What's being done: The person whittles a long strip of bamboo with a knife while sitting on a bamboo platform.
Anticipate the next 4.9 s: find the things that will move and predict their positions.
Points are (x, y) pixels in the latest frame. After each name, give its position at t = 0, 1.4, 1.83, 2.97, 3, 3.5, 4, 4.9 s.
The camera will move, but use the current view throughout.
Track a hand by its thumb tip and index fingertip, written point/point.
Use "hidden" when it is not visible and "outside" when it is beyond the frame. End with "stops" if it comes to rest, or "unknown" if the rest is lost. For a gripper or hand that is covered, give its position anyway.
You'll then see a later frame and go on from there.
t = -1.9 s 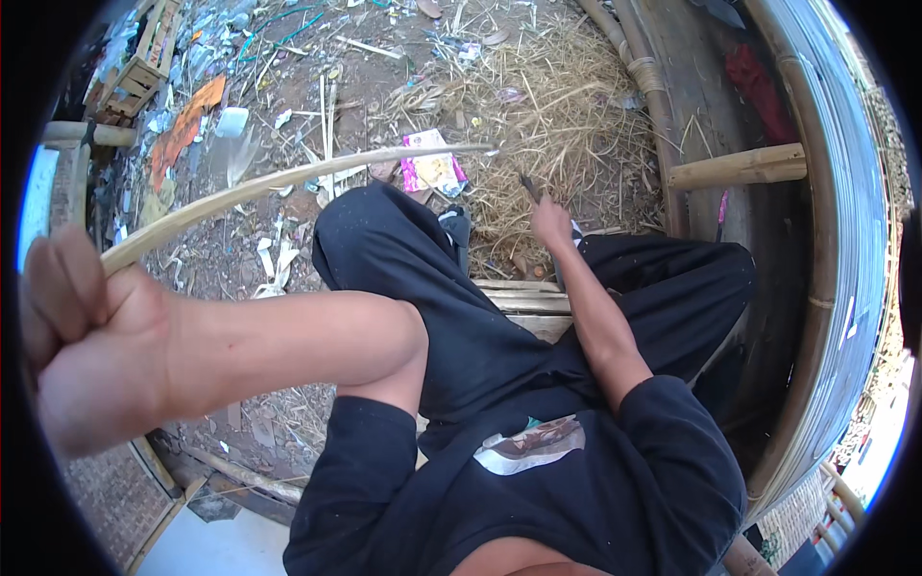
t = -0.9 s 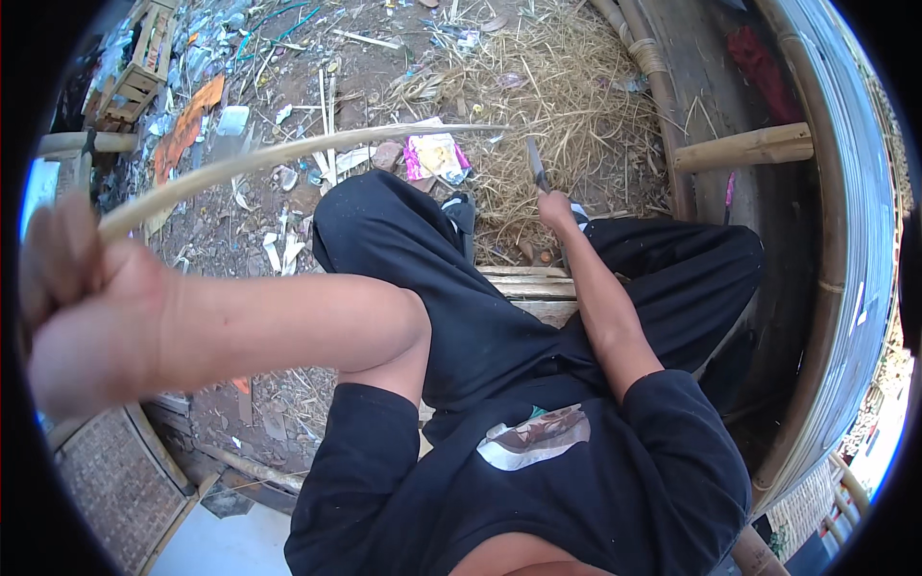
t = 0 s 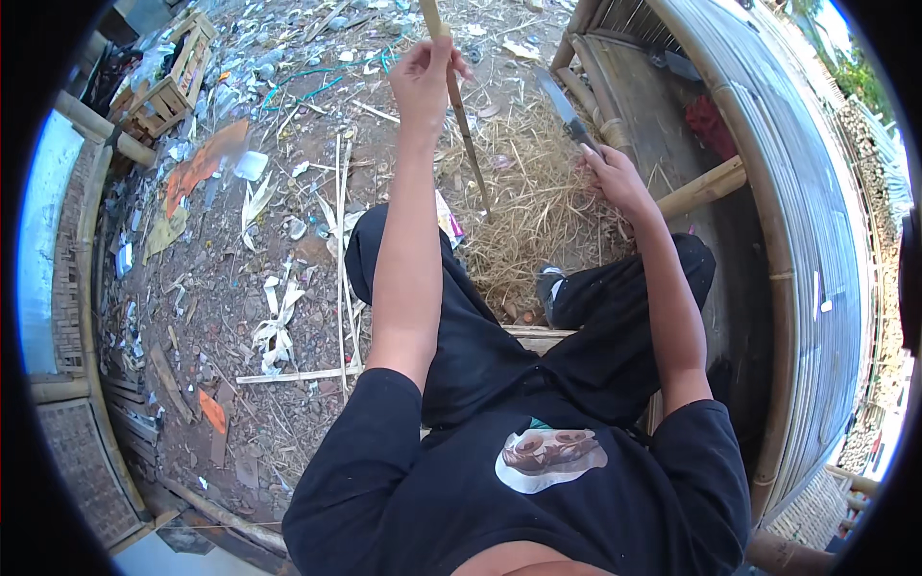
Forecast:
long bamboo strip: (454, 95) (474, 103) (422, 37) (402, 20) (408, 21) (490, 82) (499, 86) (361, 243)
knife with a dark handle: (569, 115) (599, 146) (553, 127) (474, 124) (476, 126) (514, 136) (544, 124) (500, 108)
left hand: (442, 33)/(454, 47) (441, 22)/(450, 47) (431, 32)/(444, 59) outside unknown
right hand: (586, 146)/(584, 162) (575, 163)/(578, 161) (547, 160)/(547, 160) (468, 167)/(479, 162) (467, 169)/(479, 163) (504, 175)/(509, 173) (533, 156)/(526, 173) (481, 114)/(484, 121)

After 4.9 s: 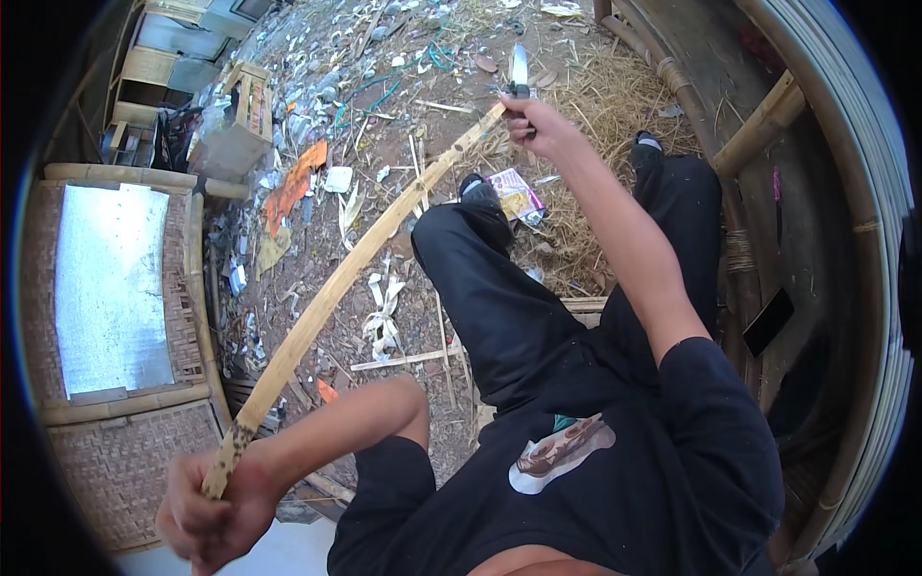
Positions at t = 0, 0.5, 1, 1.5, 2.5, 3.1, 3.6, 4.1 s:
long bamboo strip: (353, 264) (444, 162) (408, 105) (513, 67) (381, 88) (399, 172) (418, 221) (448, 216)
knife with a dark handle: (519, 82) outside (543, 2) (483, 33) (493, 125) (548, 113) (561, 152) (528, 189)
left hand: (197, 562)/(212, 546) (345, 341)/(376, 303) (388, 317)/(418, 306) (393, 183)/(414, 175) unknown
right hand: (502, 94)/(508, 100) outside outside (511, 59)/(507, 45) (539, 144)/(531, 126) (577, 174)/(578, 178) (556, 245)/(568, 238) (561, 234)/(578, 231)

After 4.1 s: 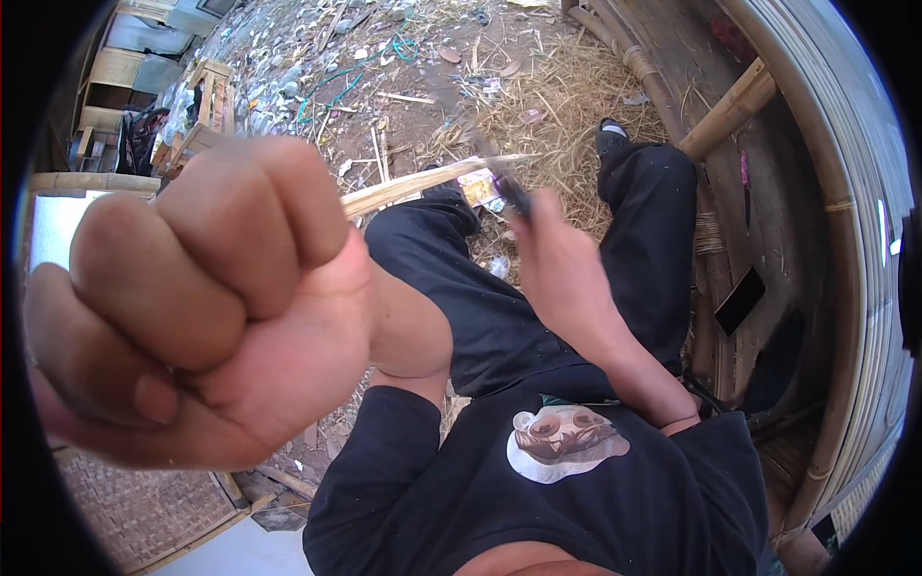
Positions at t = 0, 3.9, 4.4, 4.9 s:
knife with a dark handle: (497, 170) (599, 72) (520, 89) (511, 135)
right hand: (532, 215)/(549, 212) (547, 112)/(552, 115) (521, 139)/(530, 146) (514, 162)/(524, 159)

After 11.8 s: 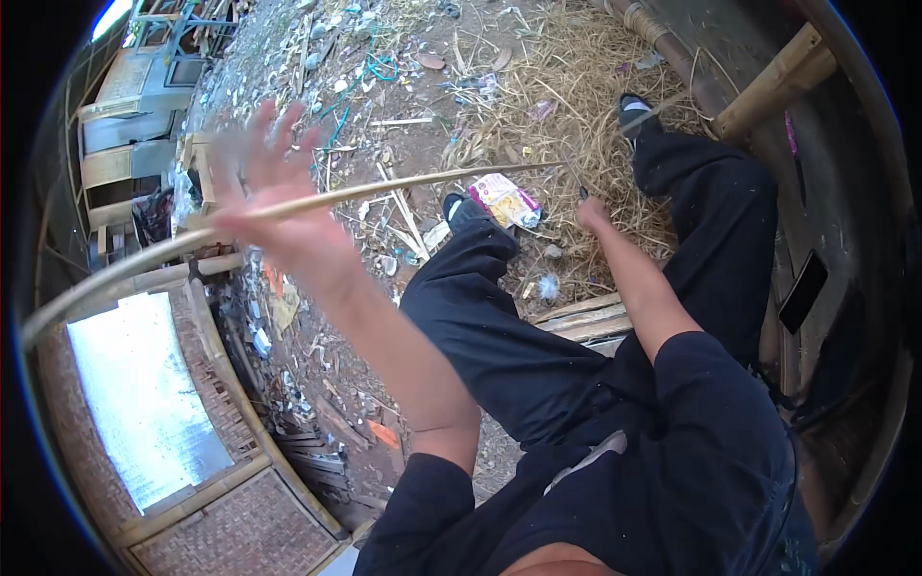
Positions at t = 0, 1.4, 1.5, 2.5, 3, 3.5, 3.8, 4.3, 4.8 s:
long bamboo strip: (324, 199) (332, 323) (331, 326) (350, 330) (321, 227) (325, 197) (324, 194) (319, 186) (318, 184)
knife with a dark handle: (583, 194) (537, 172) (520, 168) (620, 209) (563, 169) (491, 130) (483, 129) (506, 119) (476, 165)
left hand: (185, 231)/(209, 137) (198, 472)/(235, 436) (200, 469)/(235, 433) (214, 494)/(245, 480) (220, 213)/(281, 227) (252, 180)/(313, 193) (241, 196)/(303, 198) (257, 185)/(321, 184) (266, 180)/(338, 180)
right hand: (577, 201)/(585, 205) (556, 205)/(566, 199) (546, 203)/(556, 197) (615, 228)/(620, 223) (584, 181)/(604, 179) (523, 163)/(537, 169) (497, 186)/(505, 173) (505, 169)/(517, 159) (513, 197)/(521, 186)

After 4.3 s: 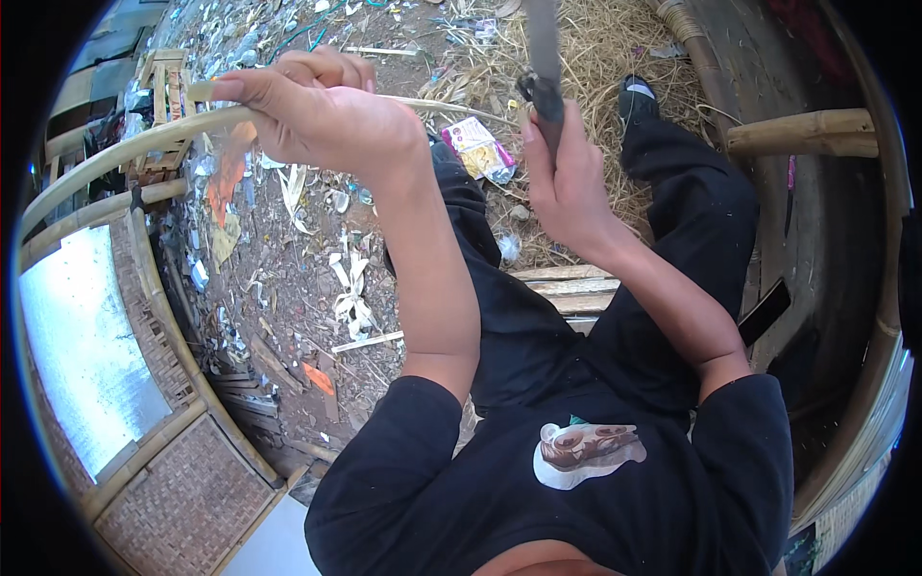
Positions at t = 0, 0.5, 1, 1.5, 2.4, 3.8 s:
knife with a dark handle: (543, 72) (482, 112) (512, 72) (495, 118) (518, 145) (513, 99)
left hand: (217, 98)/(303, 103) (230, 90)/(329, 101) (227, 88)/(321, 104) (237, 82)/(339, 101) (214, 104)/(301, 114) (212, 124)/(309, 102)
right hand: (528, 127)/(541, 118) (517, 156)/(527, 145) (509, 138)/(524, 124) (529, 167)/(540, 161) (534, 171)/(542, 165) (528, 138)/(538, 145)

